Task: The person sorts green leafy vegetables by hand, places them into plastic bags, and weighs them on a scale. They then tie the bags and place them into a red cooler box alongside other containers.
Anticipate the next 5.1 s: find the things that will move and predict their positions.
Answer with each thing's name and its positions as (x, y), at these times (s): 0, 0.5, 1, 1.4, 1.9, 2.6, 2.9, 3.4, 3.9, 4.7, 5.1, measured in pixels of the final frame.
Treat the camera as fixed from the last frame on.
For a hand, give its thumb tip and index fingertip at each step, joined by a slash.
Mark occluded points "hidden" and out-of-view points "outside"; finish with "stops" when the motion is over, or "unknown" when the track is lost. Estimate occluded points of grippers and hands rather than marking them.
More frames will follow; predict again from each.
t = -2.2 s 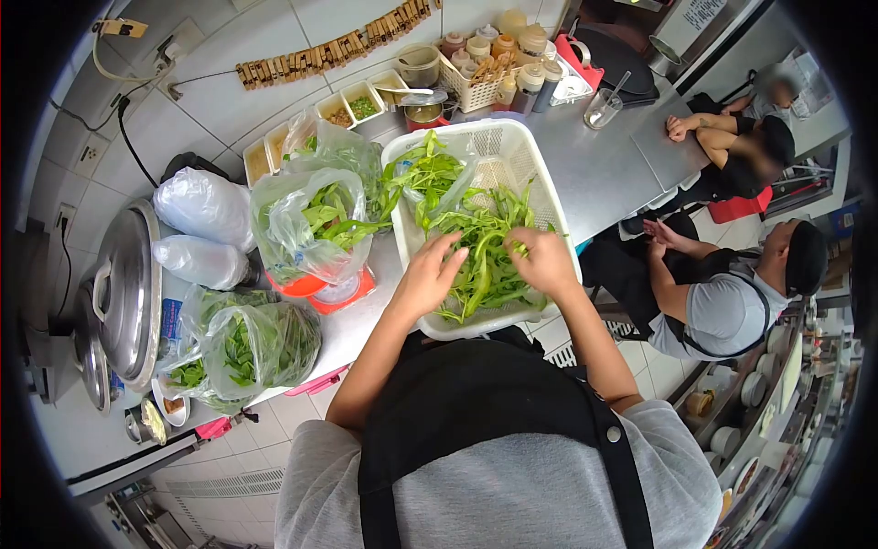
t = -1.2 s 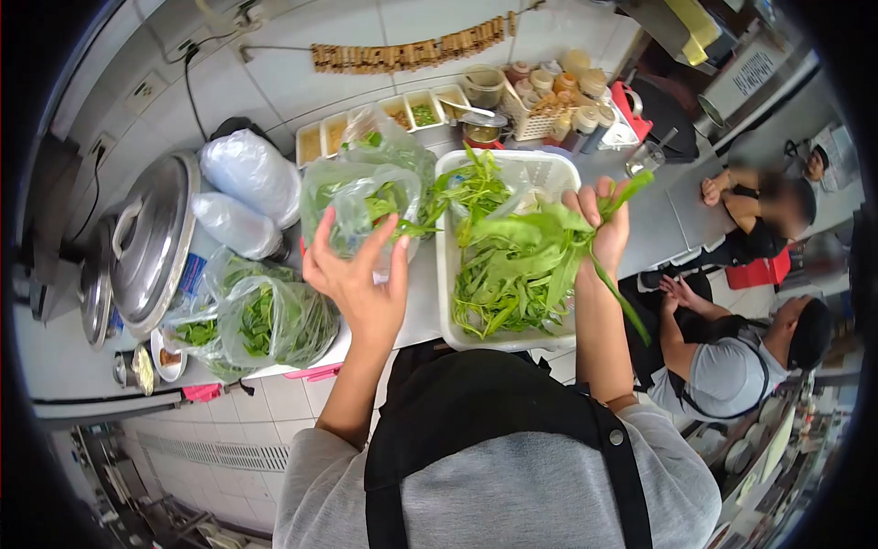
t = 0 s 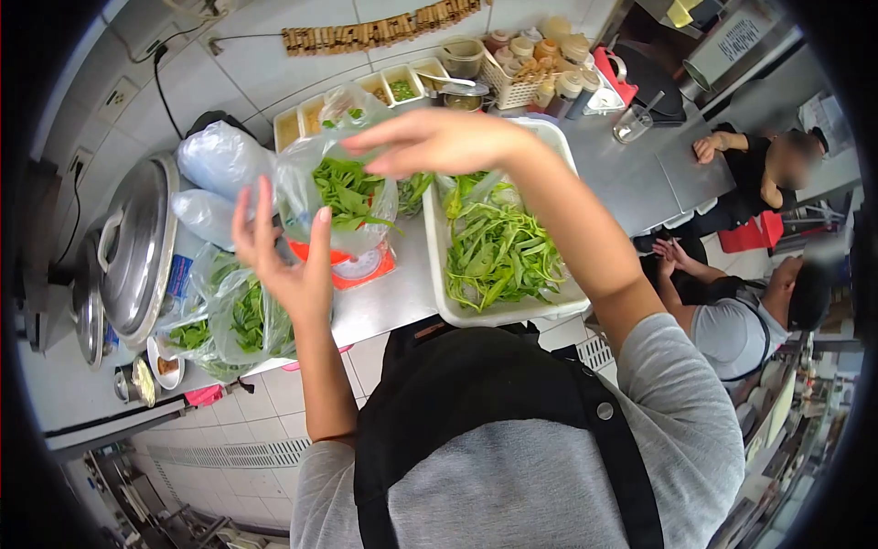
bunch of leafy greens: hidden (528, 230) (569, 224) (575, 221) (553, 223) (529, 230) (552, 225) (533, 251) (551, 227) (575, 233) (524, 268)
left hand: (320, 211)/(265, 175) (522, 260)/(526, 244) (550, 232)/(548, 209) (541, 230)/(538, 223) (552, 232)/(548, 198) (508, 172)/(497, 146) (519, 186)/(526, 172) (534, 194)/(540, 173) (517, 184)/(525, 173) (511, 187)/(513, 187) (525, 249)/(524, 247)
right hand: (374, 163)/(360, 157) (531, 221)/(539, 215) (577, 208)/(572, 199) (603, 194)/(606, 190) (556, 220)/(558, 206) (534, 215)/(537, 217) (560, 208)/(551, 206) (539, 241)/(531, 236) (575, 198)/(554, 193) (592, 193)/(574, 195) (536, 249)/(533, 253)

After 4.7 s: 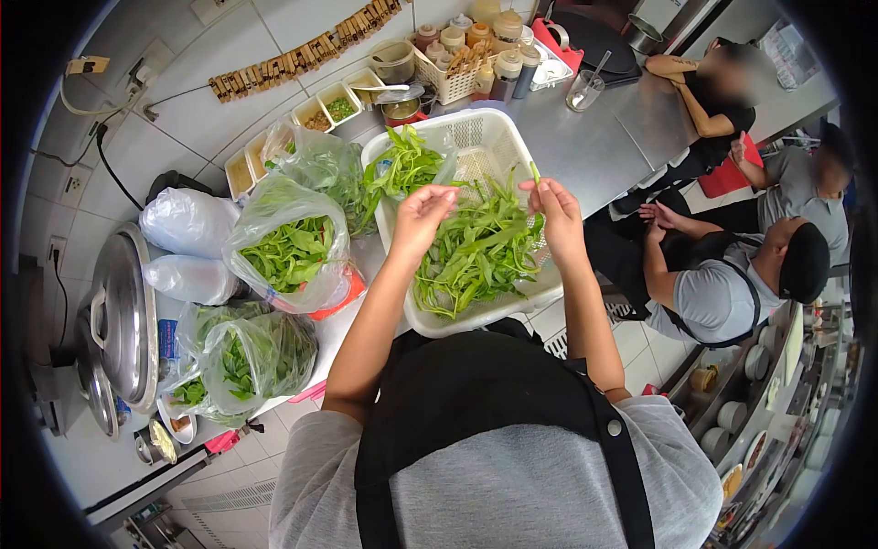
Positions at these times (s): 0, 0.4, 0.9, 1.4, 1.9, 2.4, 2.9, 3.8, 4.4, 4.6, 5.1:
bunch of leafy greens: (530, 226) (486, 270) (493, 260) (521, 262) (520, 272) (483, 250) (530, 258) (487, 245) (513, 230) (527, 221) (517, 230)
left hand: (454, 192)/(457, 191) (483, 252)/(481, 249) (434, 254)/(434, 242) (472, 226)/(475, 210) (472, 218)/(468, 211) (454, 230)/(463, 222) (434, 215)/(448, 216) (466, 232)/(471, 227) (470, 242)/(467, 235) (445, 251)/(445, 238) (514, 227)/(510, 221)
right hand: (540, 181)/(521, 187) (495, 248)/(493, 252) (485, 257)/(492, 241) (531, 253)/(527, 246) (537, 257)/(530, 236) (468, 203)/(470, 215) (523, 236)/(537, 222) (474, 214)/(473, 209) (527, 182)/(517, 187) (553, 172)/(539, 175) (542, 182)/(527, 182)

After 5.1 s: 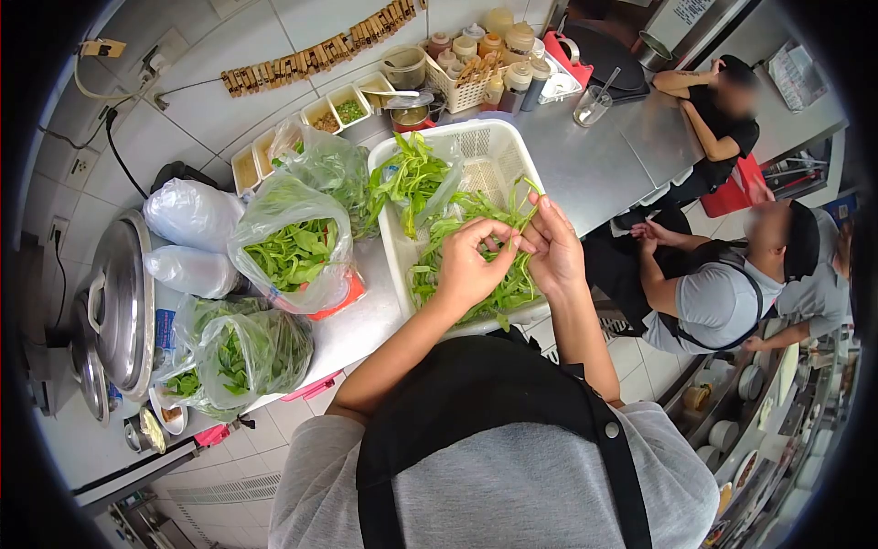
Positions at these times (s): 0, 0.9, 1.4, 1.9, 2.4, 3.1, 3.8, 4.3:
bunch of leafy greens: (519, 240) (519, 304) (526, 277) (500, 294) (538, 284) (527, 272) (547, 327) (525, 298)
left hand: (516, 238)/(512, 231) (519, 276)/(517, 275) (507, 256)/(506, 253) (482, 267)/(483, 264) (469, 249)/(459, 235) (475, 248)/(473, 246) (468, 225)/(471, 219) (477, 244)/(473, 237)
right hand: (545, 195)/(531, 194) (507, 292)/(511, 296) (520, 238)/(521, 239) (486, 274)/(488, 270) (548, 232)/(543, 241) (515, 233)/(511, 238) (503, 290)/(510, 291) (506, 255)/(506, 247)

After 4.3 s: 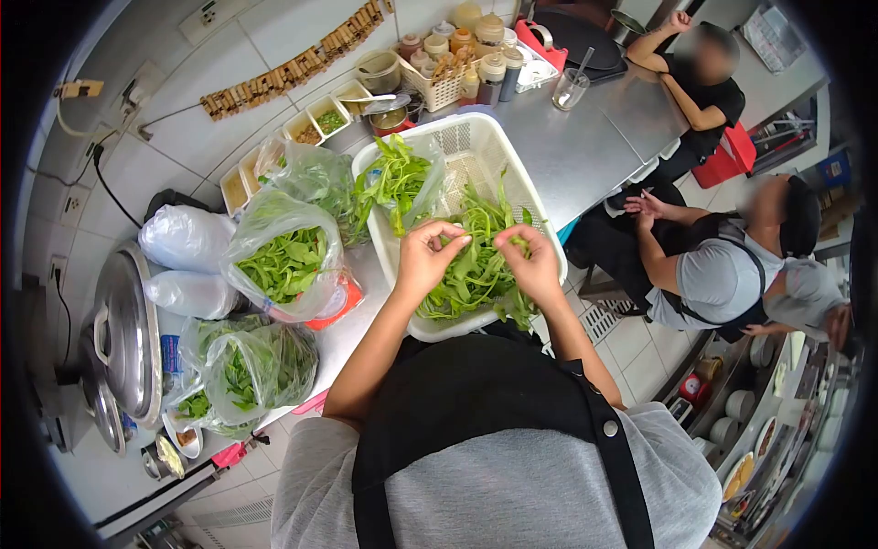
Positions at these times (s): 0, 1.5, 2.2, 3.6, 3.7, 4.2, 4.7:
bunch of leafy greens: (519, 285) (564, 247) (520, 272) (611, 249) (617, 251) (623, 255) (607, 263)
left hand: (465, 237)/(460, 231) (459, 236)/(454, 211) (505, 228)/(508, 212) (484, 266)/(480, 234) (489, 280)/(488, 244) (459, 210)/(454, 172) (484, 240)/(477, 214)
right hand: (494, 245)/(494, 237) (595, 205)/(582, 206) (524, 231)/(515, 232) (644, 229)/(631, 229) (650, 228)/(635, 228) (665, 227)/(649, 228) (646, 211)/(628, 222)

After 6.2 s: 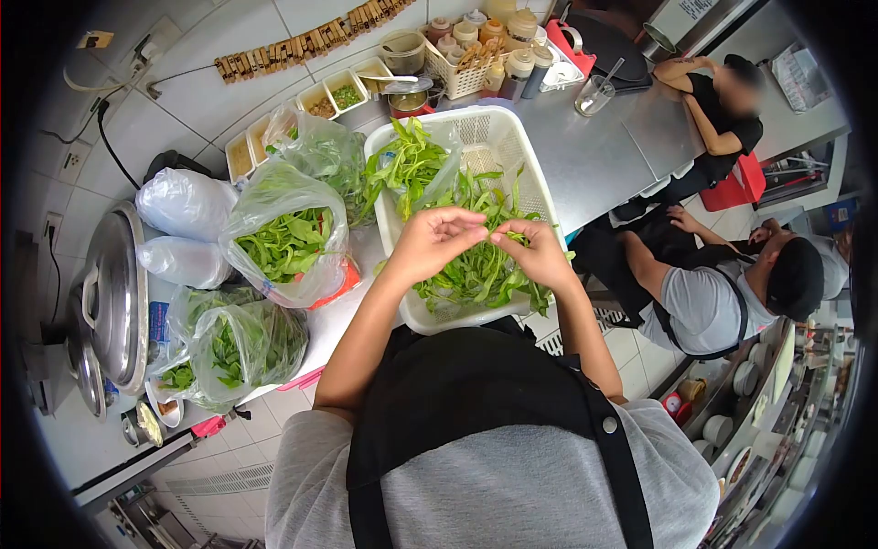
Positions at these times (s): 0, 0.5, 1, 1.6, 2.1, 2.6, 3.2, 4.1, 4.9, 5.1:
bunch of leafy greens: (530, 279) (532, 275) (525, 265) (539, 263) (546, 274) (548, 276) (516, 267) (521, 263) (614, 282) (592, 288)
left hand: (480, 228)/(485, 216) (458, 205)/(462, 202) (474, 216)/(480, 208) (483, 212)/(470, 195) (492, 210)/(478, 198) (452, 183)/(449, 172) (477, 202)/(486, 190) (485, 210)/(494, 199) (478, 272)/(491, 272) (471, 279)/(480, 275)
right hand: (495, 233)/(497, 237) (509, 228)/(506, 228) (513, 223)/(512, 227) (527, 212)/(533, 214) (536, 228)/(541, 228) (541, 234)/(535, 234) (495, 206)/(488, 211) (501, 216)/(503, 218) (657, 220)/(648, 221) (594, 235)/(596, 236)

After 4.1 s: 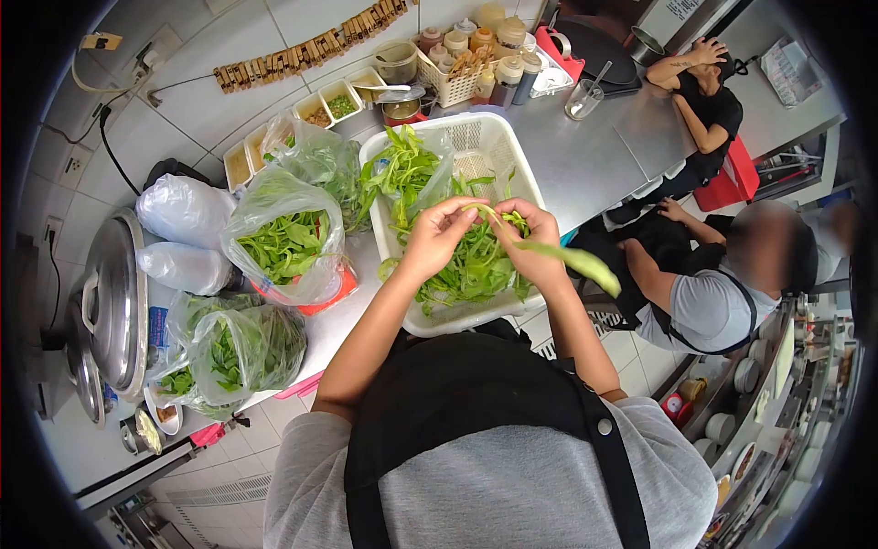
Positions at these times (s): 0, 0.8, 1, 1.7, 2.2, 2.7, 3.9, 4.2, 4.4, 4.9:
bunch of leafy greens: (513, 261) (606, 277) (584, 284) (539, 291) (510, 298) (523, 298) (584, 283) (575, 301) (562, 299) (520, 283)
left hand: (476, 210)/(485, 200) (472, 274)/(485, 274) (466, 282)/(475, 278) (480, 228)/(482, 226) (484, 260)/(488, 251) (445, 279)/(439, 275) (429, 273)/(439, 242) (470, 206)/(463, 191) (467, 216)/(470, 202) (482, 215)/(487, 208)
right hand: (492, 216)/(494, 217) (646, 213)/(637, 215) (584, 231)/(586, 232) (517, 242)/(516, 241) (494, 253)/(498, 255) (522, 263)/(523, 263) (617, 238)/(617, 258) (614, 237)/(608, 251) (586, 242)/(581, 250) (491, 225)/(497, 217)

